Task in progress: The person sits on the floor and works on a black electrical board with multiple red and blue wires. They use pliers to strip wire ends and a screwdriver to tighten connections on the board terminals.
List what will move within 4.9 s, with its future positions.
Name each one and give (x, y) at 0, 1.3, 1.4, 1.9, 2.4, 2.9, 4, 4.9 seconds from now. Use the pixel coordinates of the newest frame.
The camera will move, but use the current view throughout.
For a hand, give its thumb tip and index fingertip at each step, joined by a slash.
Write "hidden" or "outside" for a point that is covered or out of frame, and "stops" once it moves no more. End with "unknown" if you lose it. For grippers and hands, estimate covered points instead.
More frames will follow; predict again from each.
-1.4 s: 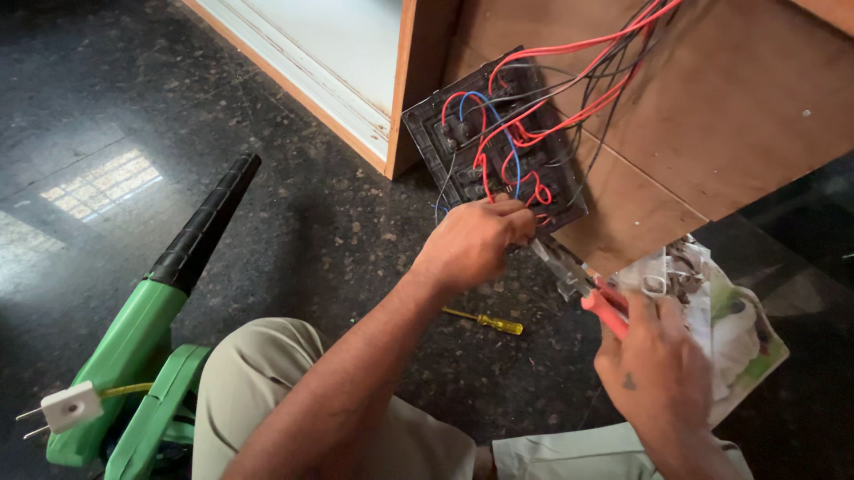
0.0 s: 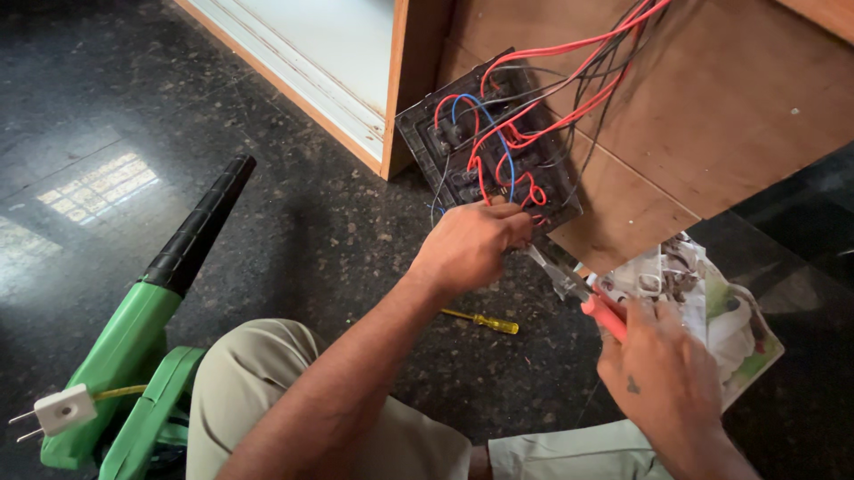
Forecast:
red-handled pliers: (595, 299) (550, 317) stops
yellow screwdriver: (483, 320) (483, 320) (485, 320) (490, 317) (601, 285) (616, 264) (586, 256) (608, 290)
black switchboard with wires: (490, 151) (509, 154) (511, 151) (507, 153) (506, 160) (524, 180) (516, 173) (515, 165)
left hand: (503, 247)/(516, 238) (548, 233)/(540, 223) (554, 233)/(541, 222) (487, 185)/(476, 189) (508, 218)/(459, 187) (515, 217)/(503, 222) (513, 219)/(507, 206) (515, 213)/(505, 196)
right hand: (609, 336)/(628, 316) (496, 329)/(506, 321) (479, 338)/(489, 317) (498, 333)/(491, 324) (621, 306)/(612, 291) (597, 276)/(612, 272) (551, 262)/(576, 253) (577, 310)/(591, 314)

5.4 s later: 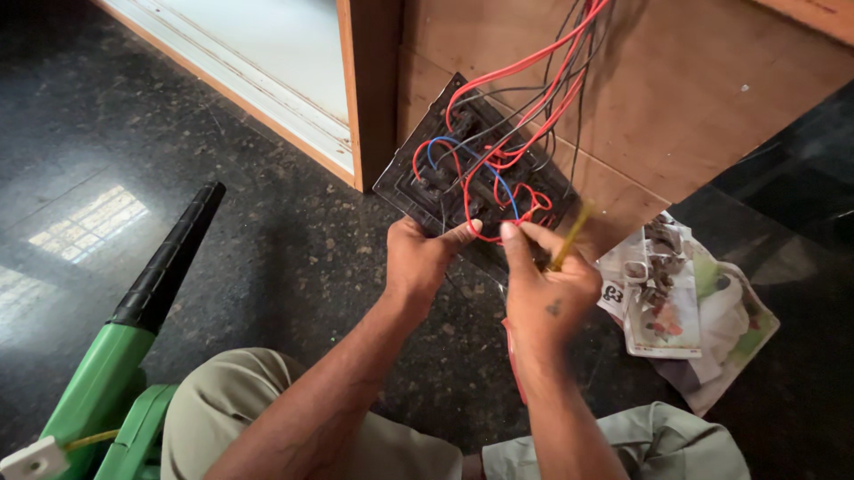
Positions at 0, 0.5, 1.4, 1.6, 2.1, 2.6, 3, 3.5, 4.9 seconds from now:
yellow screwdriver: (560, 253) (533, 251) (510, 228) (510, 226) (510, 212) (514, 215) (511, 213) (497, 209) (525, 207)
black switchboard with wires: (478, 176) (474, 173) (472, 175) (474, 176) (475, 184) (475, 185) (473, 184) (469, 185) (460, 173)
left hand: (478, 225)/(470, 215) (477, 225)/(468, 220) (470, 218)/(465, 214) (471, 218)/(463, 217) (462, 209)/(455, 212) (462, 208)/(455, 211) (459, 204)/(451, 205) (460, 204)/(453, 204) (485, 230)/(471, 211)
right hand: (510, 228)/(523, 227) (489, 237)/(512, 221) (493, 227)/(496, 219) (500, 228)/(504, 225) (496, 233)/(500, 220) (497, 228)/(498, 218) (493, 227)/(493, 216) (488, 225)/(499, 213) (505, 224)/(508, 213)

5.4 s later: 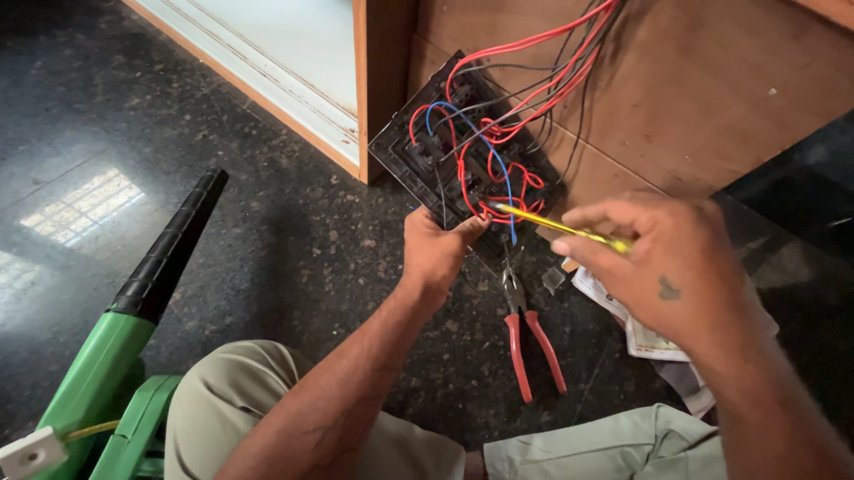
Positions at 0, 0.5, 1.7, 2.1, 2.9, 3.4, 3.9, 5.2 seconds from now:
yellow screwdriver: (571, 231) (549, 213) (504, 209) (542, 199) (541, 194) (538, 200) (541, 191) (536, 204)
right hand: (567, 249)/(575, 224) (537, 226)/(545, 201) (515, 237)/(513, 222) (530, 216)/(545, 184) (527, 199)/(574, 199) (514, 214)/(545, 183) (528, 202)/(561, 192) (517, 220)/(546, 195)

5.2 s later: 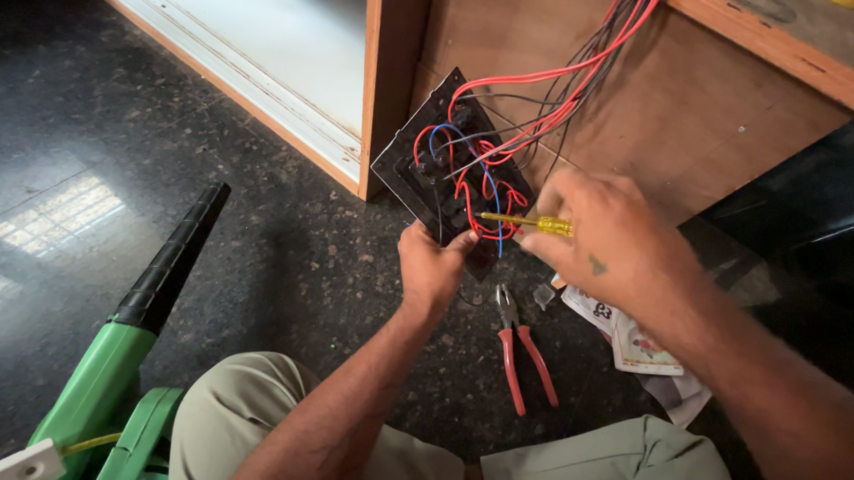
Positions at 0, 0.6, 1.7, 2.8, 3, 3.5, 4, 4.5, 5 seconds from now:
yellow screwdriver: (536, 223) (535, 225) (526, 240) (526, 234) (525, 236) (523, 234) (515, 235) (527, 241) (509, 226)
left hand: (478, 232)/(470, 216) (469, 234)/(462, 216) (451, 222)/(450, 202) (449, 223)/(453, 197) (451, 221)/(453, 195) (449, 218)/(453, 196) (451, 218)/(454, 198) (448, 220)/(452, 198) (455, 225)/(454, 204)
right hand: (518, 238)/(545, 215) (520, 230)/(550, 244) (531, 240)/(540, 251) (531, 245)/(552, 245) (534, 234)/(535, 255) (521, 247)/(544, 242) (524, 260)/(531, 229) (525, 235)/(541, 253) (544, 254)/(530, 219)

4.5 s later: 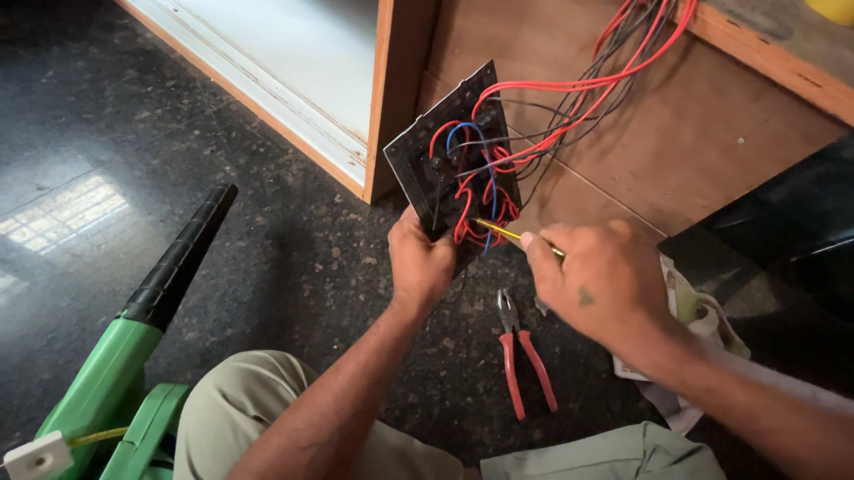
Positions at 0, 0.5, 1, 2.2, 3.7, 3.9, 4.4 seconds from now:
yellow screwdriver: (531, 244) (514, 229) (513, 234) (532, 225) (525, 227) (534, 227) (538, 223)
black switchboard with wires: (455, 167) (453, 169) (455, 173) (463, 191) stops
left hand: (453, 224)/(456, 202) (459, 229)/(458, 208) (461, 235)/(458, 210) (478, 246)/(476, 227) stops
right hand: (530, 238)/(545, 256) (548, 257)/(535, 223) (520, 240)/(544, 240) (522, 237)/(535, 223) (516, 246)/(524, 223) (522, 232)/(531, 219) (523, 223)/(536, 207)

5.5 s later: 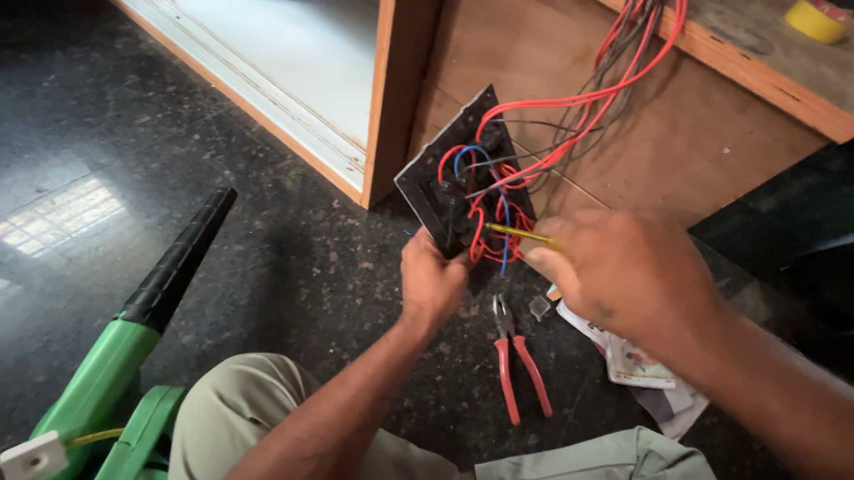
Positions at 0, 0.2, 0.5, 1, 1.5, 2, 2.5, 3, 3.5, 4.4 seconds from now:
yellow screwdriver: (544, 239) (553, 239) (552, 240) (538, 244) (553, 245) (561, 244) (565, 245) (563, 239) (565, 236) (558, 222)
black switchboard with wires: (467, 184) (471, 185) (472, 187) (470, 180) (472, 184) (473, 186) (474, 188) (474, 188) (474, 189) (483, 206)
left hand: (476, 248)/(472, 228) (477, 250)/(475, 231) (477, 250)/(470, 229) (471, 245)/(468, 220) (477, 246)/(471, 226) (483, 250)/(474, 231) (485, 250)/(477, 232) (483, 252)/(478, 233) (486, 255)/(482, 238) (498, 260)/(500, 248)
right hand: (529, 258)/(541, 233) (539, 243)/(552, 232) (545, 247)/(559, 240) (549, 267)/(557, 242) (556, 252)/(567, 260) (543, 255)/(562, 240) (547, 253)/(556, 235) (543, 246)/(553, 227) (552, 247)/(557, 223) (553, 266)/(568, 265)

